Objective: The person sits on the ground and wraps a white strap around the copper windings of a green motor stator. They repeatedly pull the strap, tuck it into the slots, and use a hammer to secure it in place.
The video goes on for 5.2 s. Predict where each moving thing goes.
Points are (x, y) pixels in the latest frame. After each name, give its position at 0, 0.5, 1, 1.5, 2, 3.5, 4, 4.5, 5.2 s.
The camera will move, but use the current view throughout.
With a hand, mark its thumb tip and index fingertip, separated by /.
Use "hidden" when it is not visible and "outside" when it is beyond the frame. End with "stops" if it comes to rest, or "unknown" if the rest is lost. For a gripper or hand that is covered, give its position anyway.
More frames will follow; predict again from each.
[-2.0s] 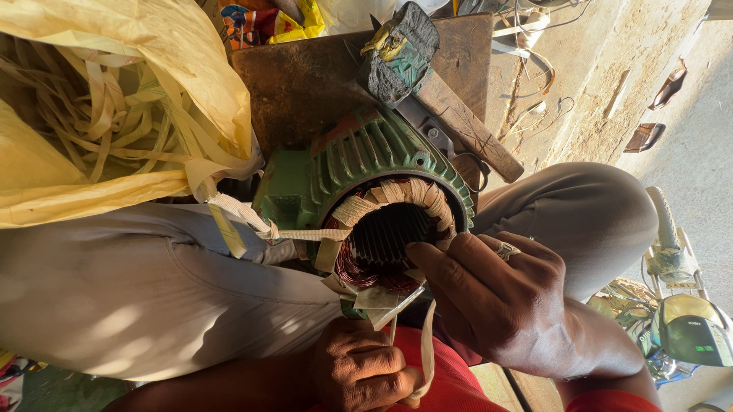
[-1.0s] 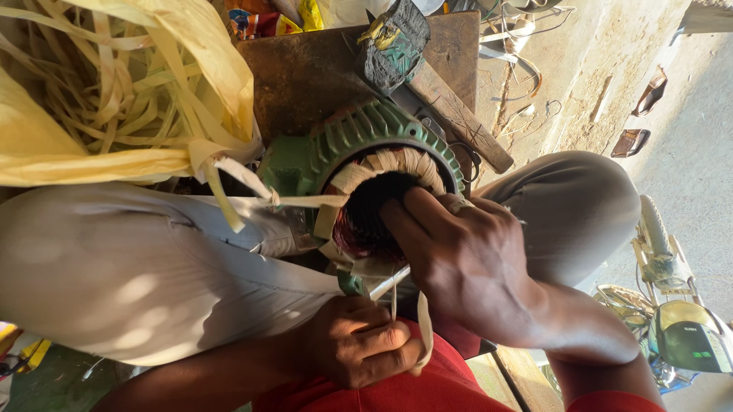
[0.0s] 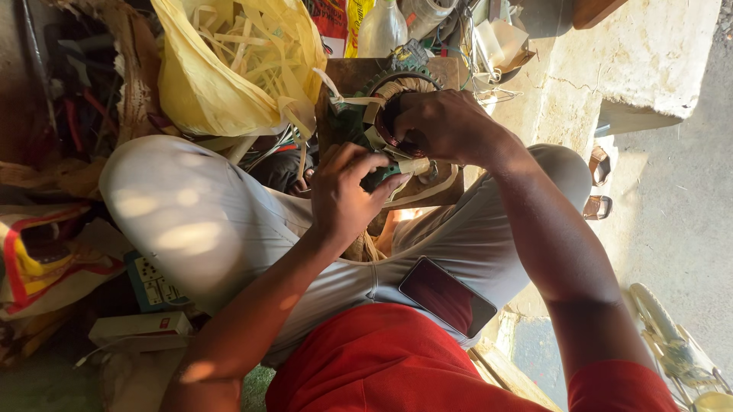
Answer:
green motor stator: (387, 120) (394, 129) (407, 126) (407, 126) (407, 126) (407, 126) (407, 128) (411, 119) (406, 121)
white strap: (426, 192) (426, 192) (285, 251) (291, 213) (296, 211) (311, 197) (419, 164) (422, 154) (422, 153)
left hand: (400, 179)/(380, 166) (391, 195)/(383, 195) (174, 295)/(159, 293) (433, 207)/(417, 172) (412, 173)/(403, 142) (429, 202)/(421, 222) (384, 163)/(394, 159) (383, 143)/(407, 134) (381, 152)/(386, 156)
right hand: (407, 141)/(400, 137) (423, 152)/(409, 126) (462, 199)/(464, 160) (437, 160)/(449, 97) (422, 172)/(441, 117) (424, 199)/(441, 157) (406, 197)/(423, 163) (406, 163)/(412, 149) (411, 167)/(413, 150)

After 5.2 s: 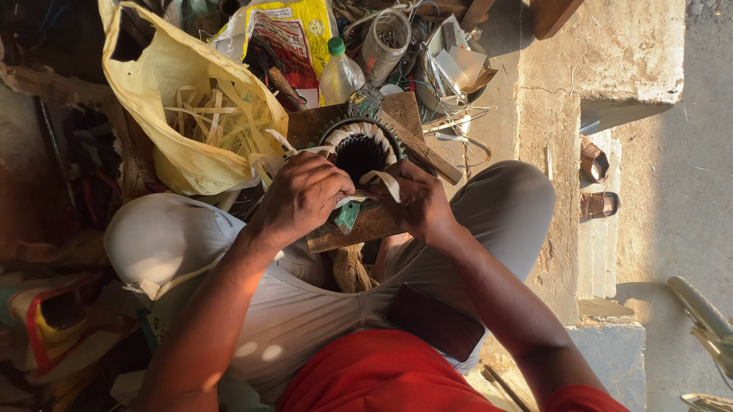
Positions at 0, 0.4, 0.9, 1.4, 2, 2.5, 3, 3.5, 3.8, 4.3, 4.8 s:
white strap: (381, 181) (381, 185) (376, 190) (371, 190) (373, 183) (371, 180) (371, 188) (367, 182) (369, 192) (372, 199) (364, 201)
left hand: (342, 186)/(345, 189) (344, 195)/(346, 193) (337, 196)/(343, 192) (338, 199)/(337, 198) (338, 196)/(332, 202) (340, 197)/(339, 201) (341, 198)/(340, 202) (341, 197)/(339, 201) (345, 199)/(341, 202) (341, 200)/(340, 204) (351, 212)/(354, 196)
right hand: (376, 195)/(373, 179) (379, 207)/(373, 186) (383, 206)/(369, 180) (360, 222)/(359, 190) (366, 199)/(369, 175) (370, 199)/(369, 177) (386, 203)/(365, 180) (366, 200)/(366, 174) (378, 212)/(369, 186) (382, 219)/(367, 195) (377, 224)/(366, 202)

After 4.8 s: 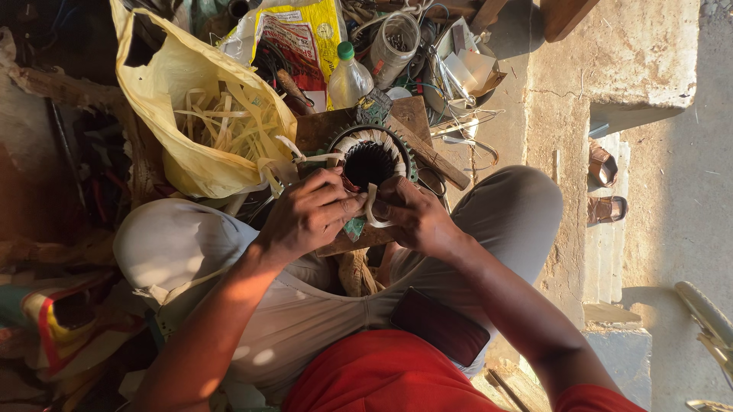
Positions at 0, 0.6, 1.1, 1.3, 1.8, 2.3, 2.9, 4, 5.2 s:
white strap: (371, 206) (361, 222) (378, 172) (385, 169) (389, 170) (391, 173) (392, 173) (412, 195) (366, 219)
left hand: (357, 217)/(361, 201) (364, 220)/(363, 200) (377, 208)/(367, 197) (375, 203)/(367, 196) (372, 202)/(365, 198) (375, 205)/(366, 200) (379, 212)/(367, 208) (381, 228)/(376, 218) (384, 227)/(382, 210)
right hand: (383, 228)/(373, 207) (360, 260)/(350, 237) (382, 206)/(379, 163) (389, 199)/(389, 179) (387, 203)/(399, 163) (385, 205)/(385, 198) (385, 204)/(390, 198) (396, 237)/(395, 227) (386, 234)/(382, 230)

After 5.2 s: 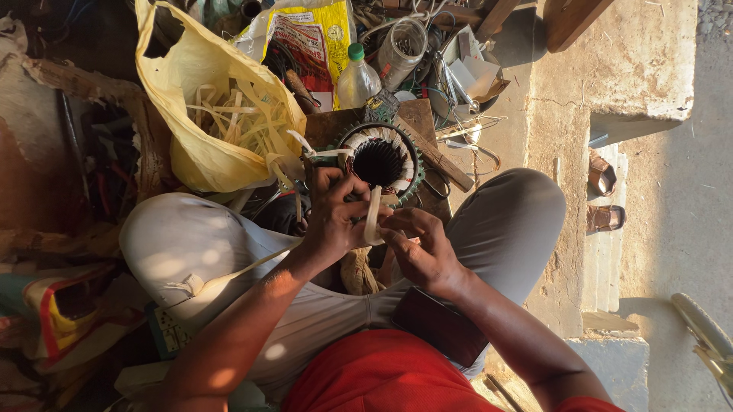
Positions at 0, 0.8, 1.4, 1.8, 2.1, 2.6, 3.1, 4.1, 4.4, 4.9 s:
green motor stator: (377, 164) (376, 163) (376, 164) (372, 159) (370, 159) (375, 163) (383, 165) (385, 174) (385, 179) (382, 179)
white strap: (372, 217) (358, 212) (366, 209) (382, 194) (381, 195) (382, 191) (407, 213) (422, 314) (378, 296) (400, 269)
left hand: (389, 226)/(388, 209) (385, 224)/(388, 204) (374, 213)/(371, 203) (370, 205)/(372, 199) (374, 210)/(371, 197) (384, 208)/(376, 194) (381, 198)/(370, 196) (389, 208)/(379, 193) stops
right hand: (392, 233)/(389, 228) (393, 225)/(389, 219) (396, 203)/(395, 199) (392, 182)/(391, 178) (384, 179)/(383, 172) (387, 179)/(388, 172) (407, 149)/(415, 142) (487, 406)/(466, 367) (366, 258)/(375, 245) (422, 298)/(412, 314)

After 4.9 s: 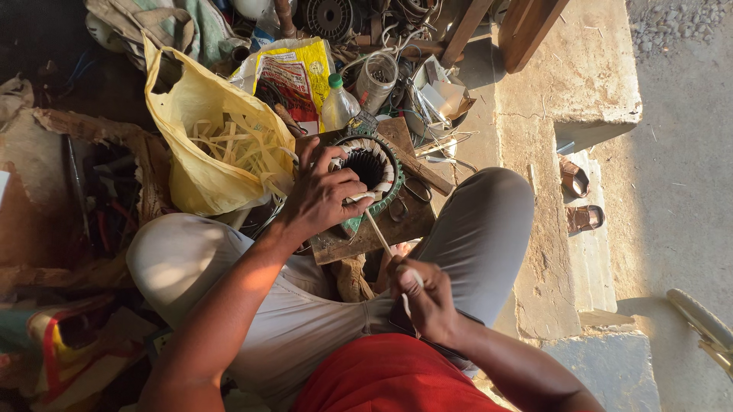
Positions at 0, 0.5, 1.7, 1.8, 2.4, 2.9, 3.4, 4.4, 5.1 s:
green motor stator: (364, 172) (349, 177) (365, 170) (361, 168) (353, 166) stops
white strap: (386, 246) (420, 309) (418, 271) (411, 276) (408, 266) (408, 269) (408, 269) (401, 266) (401, 264)
wooden-handled hammer: (402, 154) (402, 154) (402, 154) (402, 154) (402, 154) (402, 113) (425, 183) (385, 145) (402, 173)
left hand: (371, 201)/(361, 190) (440, 176)/(417, 132) (387, 223)/(383, 221) (387, 217)/(384, 219) (391, 205)/(390, 221) (387, 202)/(387, 218) (387, 202)/(384, 220) (376, 200)/(378, 222) (376, 203)/(384, 219)
right hand: (408, 268)/(401, 288) (378, 233)/(386, 228) (380, 183)/(399, 137) (378, 177)/(391, 134) (387, 153)/(389, 122) (411, 126)/(419, 124) (429, 219)/(431, 217) (412, 153)/(381, 141) (428, 203)/(410, 172)

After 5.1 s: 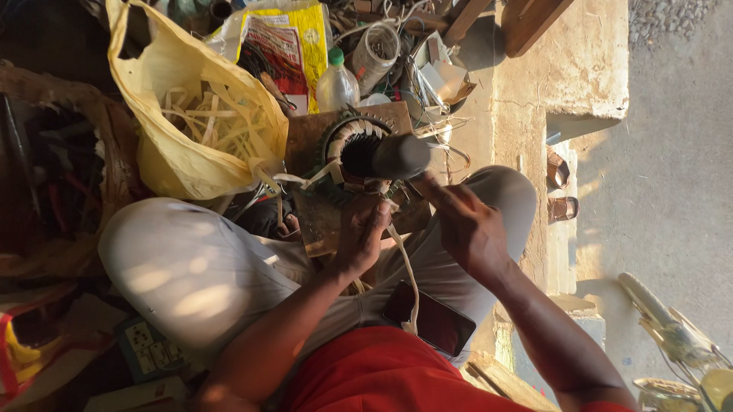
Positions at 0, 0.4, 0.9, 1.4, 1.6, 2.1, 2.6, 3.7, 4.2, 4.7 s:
white strap: (408, 269) (411, 266) (418, 241) (424, 239) (419, 238) (419, 238) (419, 238) (418, 229) (452, 264) (522, 246)
wooden-handled hammer: (421, 179) (421, 111) (387, 121) (393, 115) stops
left hand: (388, 207)/(393, 222) (393, 227)/(385, 238) (433, 281)/(420, 259) (394, 201)/(372, 191) (393, 199)/(369, 176) (396, 203)/(370, 174) (395, 196)/(366, 203) (394, 191)/(368, 194) (423, 258)/(425, 228) (403, 246)/(373, 257)
right hand: (443, 208)/(428, 176) (420, 117)/(418, 101) (397, 150)/(393, 110) (403, 168)/(387, 157) (405, 189)/(384, 173) (400, 188)/(385, 171) (396, 198)/(378, 177) (402, 213)/(410, 179) (460, 276)/(467, 273) (703, 215)/(695, 226)

